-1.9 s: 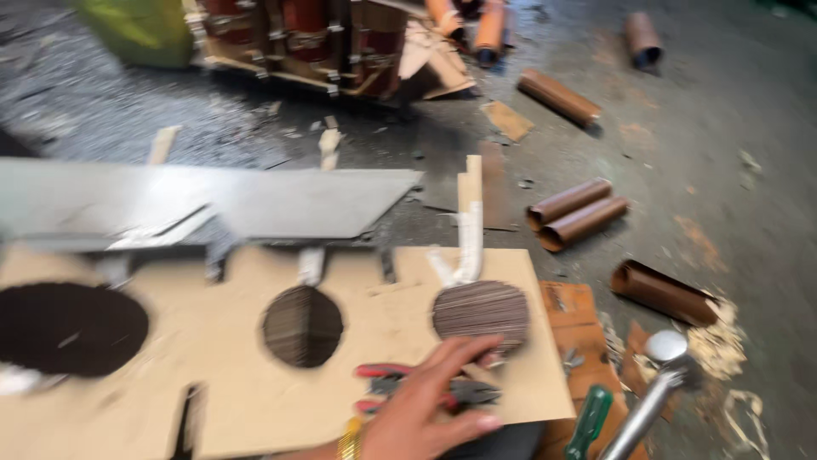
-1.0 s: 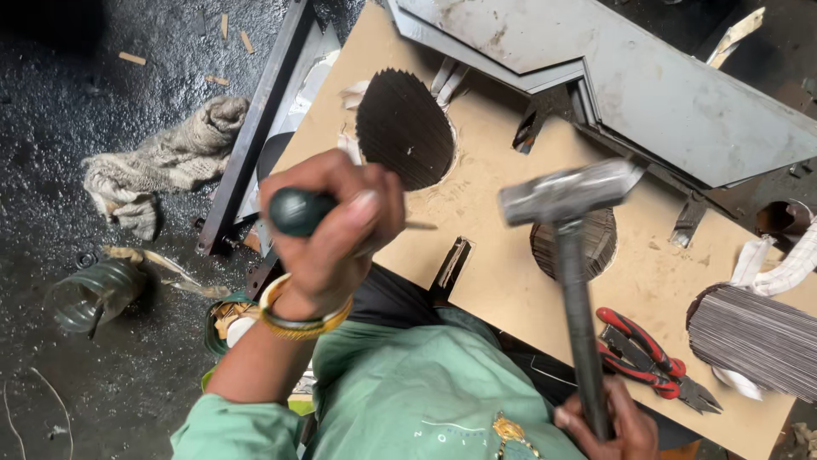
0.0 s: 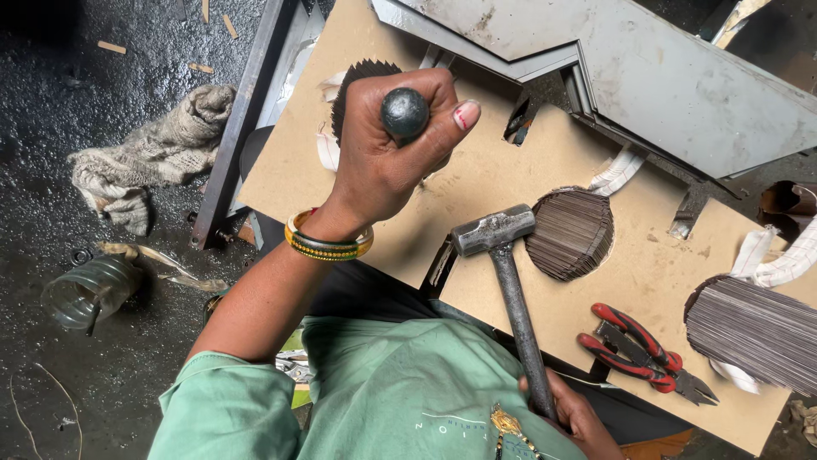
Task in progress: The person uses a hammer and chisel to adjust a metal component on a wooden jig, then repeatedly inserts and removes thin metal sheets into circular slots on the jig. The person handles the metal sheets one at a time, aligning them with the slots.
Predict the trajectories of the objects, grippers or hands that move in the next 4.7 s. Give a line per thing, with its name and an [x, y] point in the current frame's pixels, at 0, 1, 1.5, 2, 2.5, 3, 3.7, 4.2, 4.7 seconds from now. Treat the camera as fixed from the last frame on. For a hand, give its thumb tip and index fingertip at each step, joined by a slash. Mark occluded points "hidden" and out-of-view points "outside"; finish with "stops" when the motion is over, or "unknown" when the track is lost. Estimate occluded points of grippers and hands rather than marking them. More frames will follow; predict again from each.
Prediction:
steel hammer: [512, 291] [673, 179] [811, 197] [730, 167] outside [775, 210] [665, 209] [651, 135] [773, 128]
green-handled chisel: [406, 123] [510, 117] [515, 134] [505, 111] [519, 114] [445, 151] [422, 91] [480, 103] [490, 118]
left hand: [470, 110]/[433, 148] [548, 146]/[493, 163] [552, 158]/[498, 164] [544, 139]/[493, 148] [547, 144]/[493, 155] [514, 176]/[461, 190] [475, 103]/[427, 143] [519, 130]/[490, 143] [529, 141]/[479, 160]
right hand: [534, 411]/[528, 372] [668, 358]/[702, 341] [696, 355]/[726, 345] [684, 322]/[707, 301] [740, 308]/[763, 290] [712, 348]/[723, 342] [646, 319]/[649, 304] [666, 301]/[711, 271] [719, 328]/[752, 316]

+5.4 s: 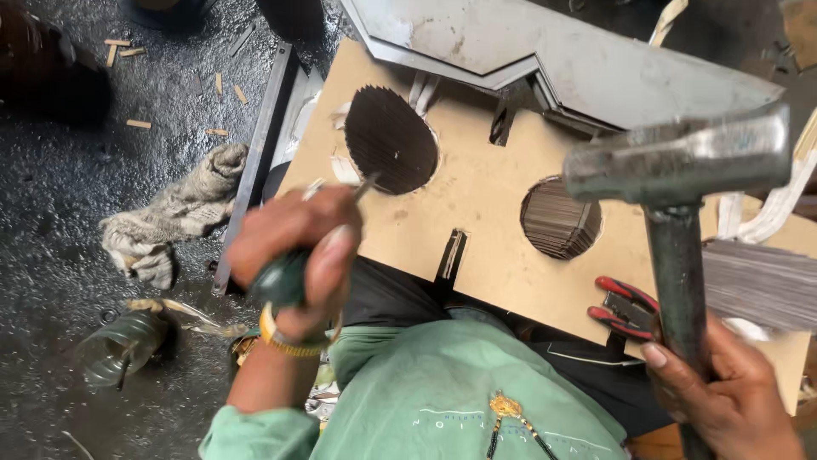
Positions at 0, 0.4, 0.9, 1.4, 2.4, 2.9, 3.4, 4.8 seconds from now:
steel hammer: [677, 249] [757, 388] outside [735, 446] [769, 418] [769, 418] [769, 418] hidden
green-handled chisel: [306, 249] [429, 364] [522, 376] [599, 392] [721, 417] hidden hidden hidden
red and black pliers: [629, 312] [629, 312] [629, 312] [629, 312] [629, 312] [623, 316] [765, 438] hidden
left hand: [367, 224]/[361, 233] [515, 360]/[503, 348] [573, 434]/[590, 413] unknown
right hand: [648, 353]/[650, 330] [652, 429]/[666, 430] [664, 449]/[664, 459] [767, 434]/[766, 456] outside [607, 337]/[657, 283] [712, 390]/[791, 420] [536, 77]/[581, 5]

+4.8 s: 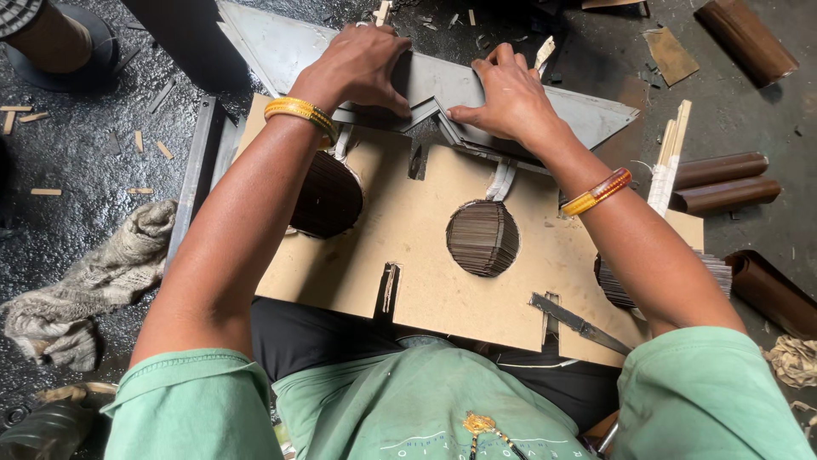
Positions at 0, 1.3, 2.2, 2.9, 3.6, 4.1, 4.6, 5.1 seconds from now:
thin notched metal sheet: [437, 83] [439, 96] [447, 90] [444, 76] [419, 321] [431, 329] [450, 207] [430, 210]
left hand: [408, 118]/[405, 49] [382, 156]/[418, 59] [419, 125]/[419, 68] [425, 119]/[419, 49] [442, 340]/[468, 322] [401, 319]/[440, 319] [265, 178]/[237, 158] [277, 174]/[266, 163]
right hand: [438, 117]/[467, 53] [478, 178]/[491, 80] [453, 126]/[480, 83] [451, 113]/[484, 69] [552, 344]/[556, 349] [516, 360]/[525, 352] [571, 297]/[573, 290] [551, 276]/[556, 275]

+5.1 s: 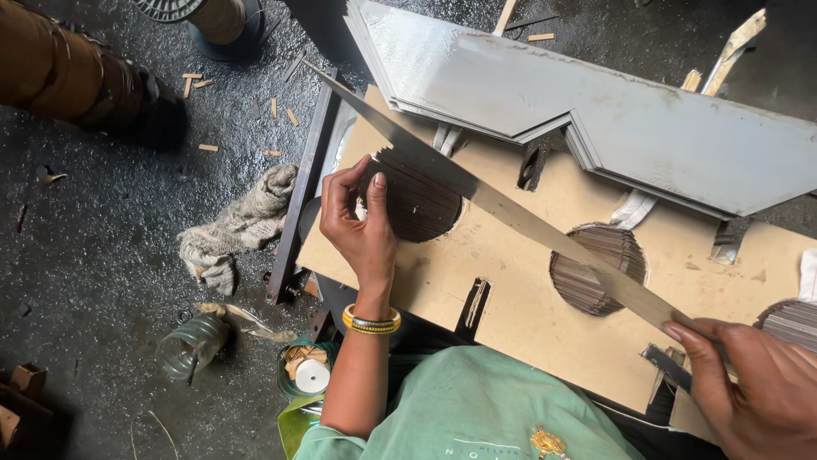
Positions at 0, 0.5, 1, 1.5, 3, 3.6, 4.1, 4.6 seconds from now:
thin notched metal sheet: [536, 230] [518, 210] [513, 213] [528, 207] [568, 227] [556, 224] [550, 231] [559, 237]
left hand: [380, 175]/[370, 162] [381, 175]/[368, 168] [382, 171]/[372, 165] [379, 158]/[330, 138] [388, 177]/[367, 155] [382, 171]/[374, 158] [401, 178]/[407, 173] [426, 190]/[428, 185]
right hand: [683, 332]/[691, 333] [664, 309]/[678, 307] [666, 306]/[681, 302] [661, 294]/[703, 307] [720, 272]/[724, 268] [730, 269]/[727, 266] [734, 286]/[731, 289] [733, 291]/[733, 295]

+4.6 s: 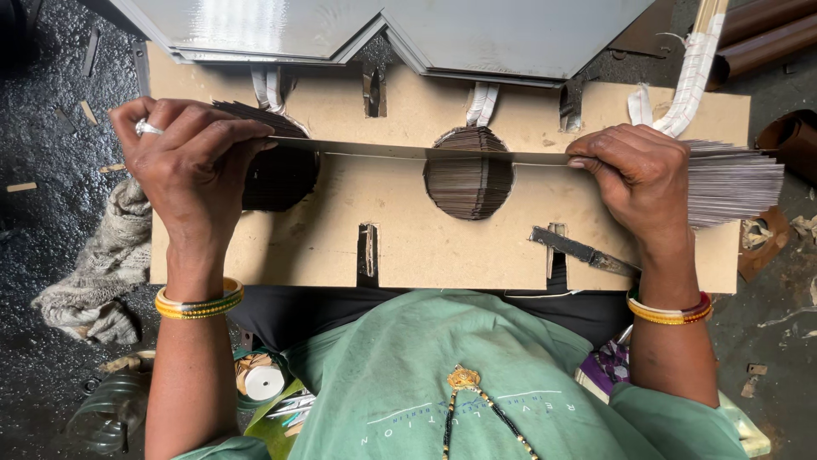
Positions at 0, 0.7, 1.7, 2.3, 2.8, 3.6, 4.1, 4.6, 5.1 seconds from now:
thin notched metal sheet: [421, 152] [425, 147] [459, 143] [451, 145] [438, 156] stops
thin notched metal sheet: [415, 15] [415, 15] [415, 15] [415, 15] [415, 15] outside outside [598, 138] [555, 190]
left hand: [261, 143]/[259, 137] [264, 127]/[260, 122] [220, 129]/[232, 116] [227, 127]/[239, 120] unknown
right hand: [578, 151]/[579, 155] [578, 152]/[588, 139] [669, 157]/[666, 162] [668, 161]/[671, 165] [444, 6]/outside [389, 35]/outside [376, 13]/outside outside outside

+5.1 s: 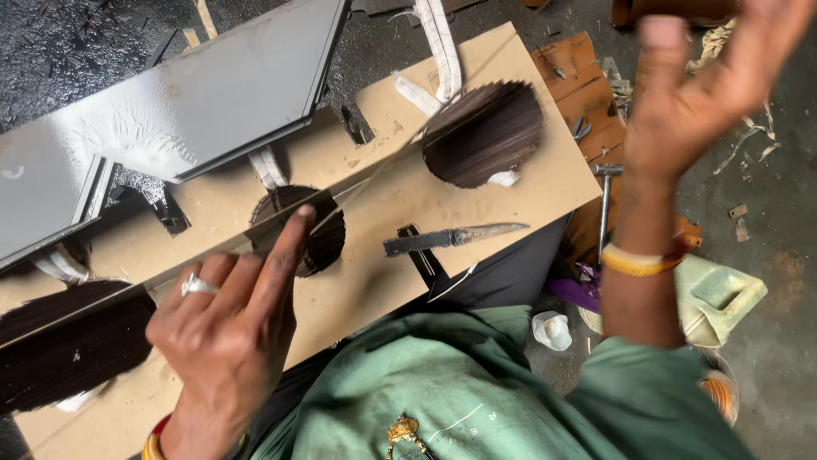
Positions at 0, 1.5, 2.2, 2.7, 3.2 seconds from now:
thin notched metal sheet: [325, 220] [349, 219] [351, 223] [349, 219] [351, 212]
left hand: [283, 247]/[294, 209] [271, 255]/[304, 208] [279, 253]/[309, 209] [277, 249]/[313, 197] [290, 234]/[327, 187]
right hand: [592, 55]/[616, 31] [532, 108]/[541, 101] [533, 108]/[542, 101] [533, 108]/[543, 97] [529, 106]/[536, 93]

